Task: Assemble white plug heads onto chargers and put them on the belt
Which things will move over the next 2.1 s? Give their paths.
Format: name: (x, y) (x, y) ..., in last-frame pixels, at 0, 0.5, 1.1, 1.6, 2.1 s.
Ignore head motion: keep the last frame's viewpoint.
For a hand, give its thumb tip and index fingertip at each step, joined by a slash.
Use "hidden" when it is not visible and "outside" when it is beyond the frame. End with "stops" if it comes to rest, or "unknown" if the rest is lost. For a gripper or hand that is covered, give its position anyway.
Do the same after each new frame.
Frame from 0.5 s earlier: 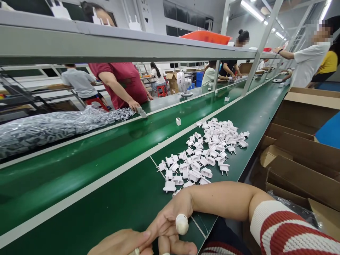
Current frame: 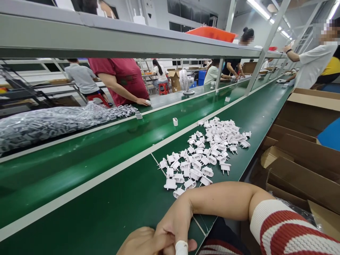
right hand: (194, 252)/(175, 252) outside/(160, 247) (138, 199)/(143, 189) (157, 184)/(155, 175) (164, 190)/(156, 185)

